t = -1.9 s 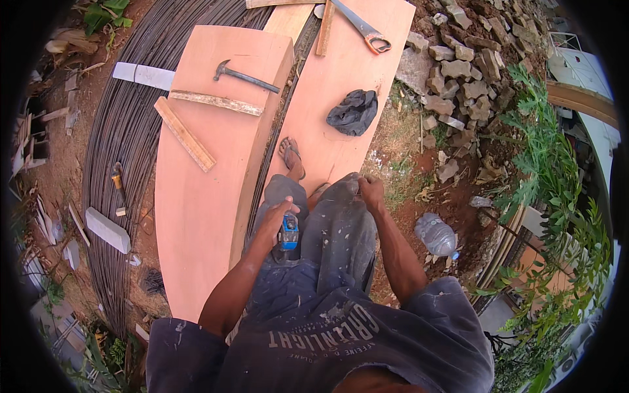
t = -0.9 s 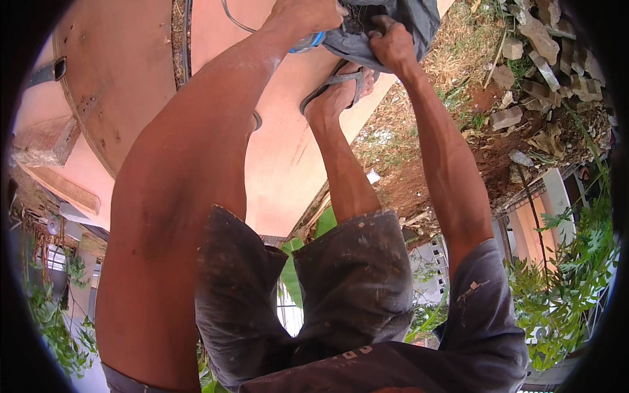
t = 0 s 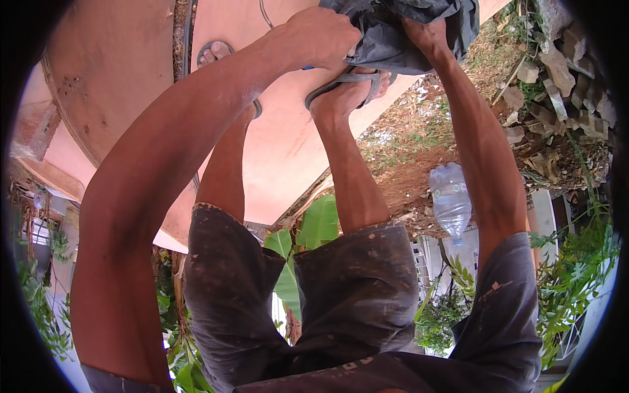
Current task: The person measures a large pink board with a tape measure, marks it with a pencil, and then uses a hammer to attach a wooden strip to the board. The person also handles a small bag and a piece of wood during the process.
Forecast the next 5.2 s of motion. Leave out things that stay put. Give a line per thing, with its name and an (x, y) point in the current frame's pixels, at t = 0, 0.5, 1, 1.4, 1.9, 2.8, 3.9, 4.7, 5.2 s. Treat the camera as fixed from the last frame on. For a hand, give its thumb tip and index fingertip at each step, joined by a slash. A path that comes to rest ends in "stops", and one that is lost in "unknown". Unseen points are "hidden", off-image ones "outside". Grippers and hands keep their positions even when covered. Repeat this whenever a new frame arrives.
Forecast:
black plastic bag: (403, 34) (409, 39) (406, 36) (415, 35) (412, 35) (403, 6) stops
small bunch of nails: hidden hidden hidden hidden hidden (400, 20) (248, 93) hidden hidden
left hand: (332, 51)/(333, 48) (331, 33)/(333, 30) (352, 4)/outside (355, 4)/outside (338, 42)/(336, 39) (312, 18)/(318, 9) (226, 81)/(259, 72) (88, 200)/(94, 203) (69, 186)/(82, 179)
right hand: (397, 0)/outside (381, 26)/(387, 28) (374, 14)/(384, 17) (372, 13)/(376, 18) (383, 24)/(387, 17) (401, 34)/(400, 44) (248, 106)/(254, 106) (97, 216)/(90, 200) unknown

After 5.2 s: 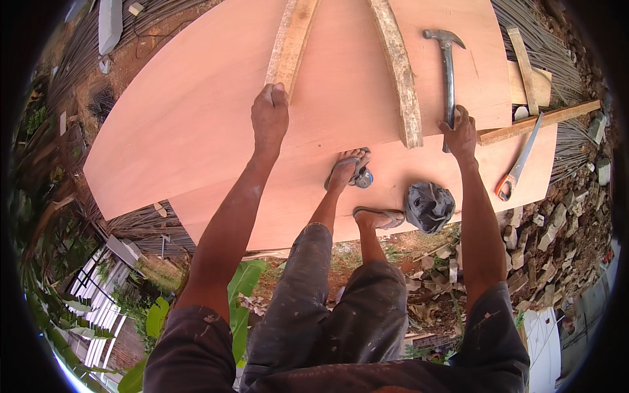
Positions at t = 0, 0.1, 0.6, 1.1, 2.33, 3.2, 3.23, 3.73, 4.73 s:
claw hammer: (448, 84) (450, 81) (479, 167) (368, 234) (121, 250) (106, 231) (106, 230) (103, 230) (109, 198)
light wooden strip: (291, 41) (290, 43) (301, 38) (252, 196) (120, 245) (110, 223) (110, 222) (107, 220) (102, 197)
left hand: (281, 85)/(284, 100) (263, 67)/(261, 78) (306, 93)/(283, 96) (270, 248)/(284, 241) (142, 287)/(145, 278) (123, 261)/(126, 253) (122, 260)/(126, 252) (119, 255)/(123, 246) (117, 228)/(120, 228)
right hand: (442, 122)/(459, 107) (442, 121)/(455, 109) (441, 202)/(442, 215) (340, 264)/(343, 277) (128, 265)/(133, 262) (114, 243)/(118, 242) (114, 242)/(118, 241) (112, 238)/(114, 240) (117, 203)/(124, 207)

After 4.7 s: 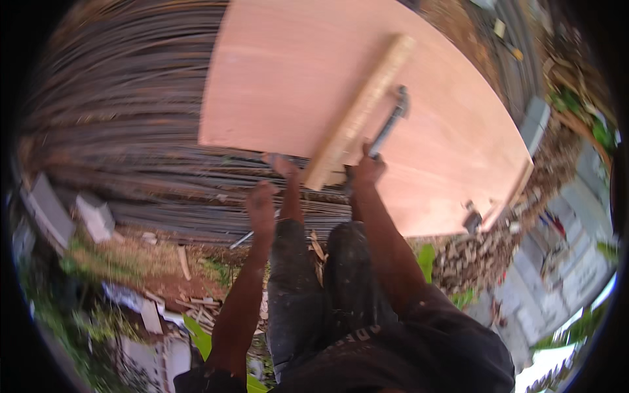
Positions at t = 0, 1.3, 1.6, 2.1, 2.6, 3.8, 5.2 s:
blue tape measure: (470, 205) (470, 205) (470, 205) (465, 201) (490, 234) (429, 289) (288, 196)
claw hammer: (388, 126) (375, 132) stops
left hand: (261, 184)/(269, 188) (470, 203)/(463, 207) (478, 187)/(472, 191) (471, 197)/(466, 202) (481, 226)/(477, 226) (327, 293)/(314, 297) (198, 116)/(186, 113)
right hand: (360, 138)/(355, 152) (436, 251)/(432, 250) (423, 247)/(419, 249) (455, 199)/(459, 200) (481, 234)/(473, 228) (406, 270)/(402, 259) (299, 171)/(294, 174)

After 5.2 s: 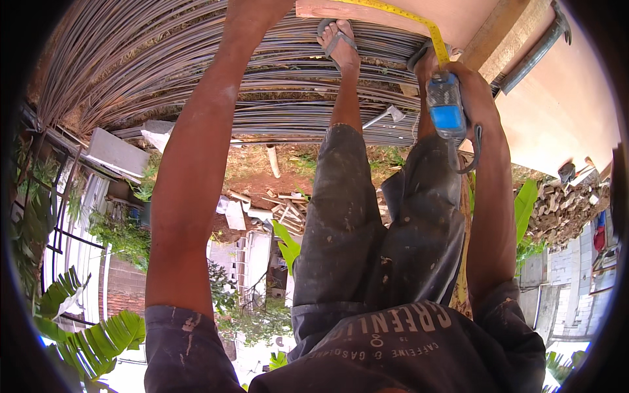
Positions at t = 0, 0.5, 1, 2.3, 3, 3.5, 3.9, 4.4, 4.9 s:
blue tape measure: (445, 106) (440, 104) (434, 97) (501, 54) hidden hidden hidden hidden hidden
left hand: outside outside outside (288, 3)/(281, 7) unknown
right hand: (447, 71)/(436, 72) (441, 69)/(431, 62) (440, 65)/(427, 61) (451, 33)/(447, 53) unknown

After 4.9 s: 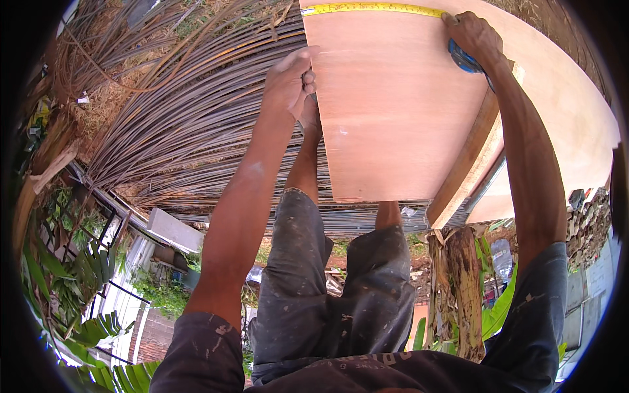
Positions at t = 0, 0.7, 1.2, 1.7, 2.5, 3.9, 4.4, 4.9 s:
small bunch of nails: (305, 62) (349, 24) (366, 37) (346, 43) (341, 24) (357, 19) (357, 15) hidden
left hand: (309, 51)/(317, 51) (348, 26)/(352, 35) (359, 34)/(356, 32) (341, 47)/(333, 47) (355, 28)/(352, 28) (355, 26)/(360, 37) (356, 17)/(356, 29) (361, 20)/(362, 29)
right hand: (445, 15)/(461, 20) (445, 19)/(460, 32) (442, 18)/(459, 29) (442, 21)/(460, 30) (445, 22)/(460, 32) (441, 19)/(456, 25) (439, 16)/(454, 21) (442, 18)/(453, 30)

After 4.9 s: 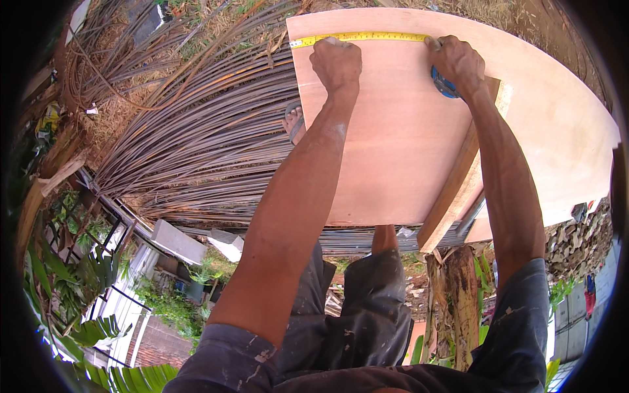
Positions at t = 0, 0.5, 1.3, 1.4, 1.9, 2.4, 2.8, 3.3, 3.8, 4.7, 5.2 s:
blue tape measure: (444, 82) (443, 83) (454, 86) (448, 100) (363, 250) (441, 264) (451, 228) (411, 210) stops
claw hammer: (474, 209) (474, 209) (474, 209) (474, 209) (474, 209) (474, 209) (474, 209) (474, 209) (504, 230) (476, 192) (481, 201)
light wooden strip: (466, 169) (466, 169) (466, 169) (466, 169) (466, 169) (466, 169) (466, 169) (466, 169) (424, 158) (392, 137) (328, 167)
left hand: (348, 48)/(349, 58) (344, 75)/(345, 84) (285, 135)/(292, 128) (272, 134)/(278, 134) (227, 148)/(231, 154) (269, 167)/(267, 180) (350, 211)/(345, 217) (448, 182)/(424, 152) (424, 180)/(409, 156) (414, 162)/(374, 139) (346, 156)/(324, 144)
right hand: (431, 40)/(444, 51) (429, 39)/(442, 53) (432, 45)/(442, 55) (415, 67)/(425, 70) (336, 224)/(353, 227) (456, 240)/(449, 244) (466, 215)/(461, 221) (465, 215)/(474, 210) (475, 172)/(490, 170) (498, 175)/(514, 178) (490, 175)/(506, 176)

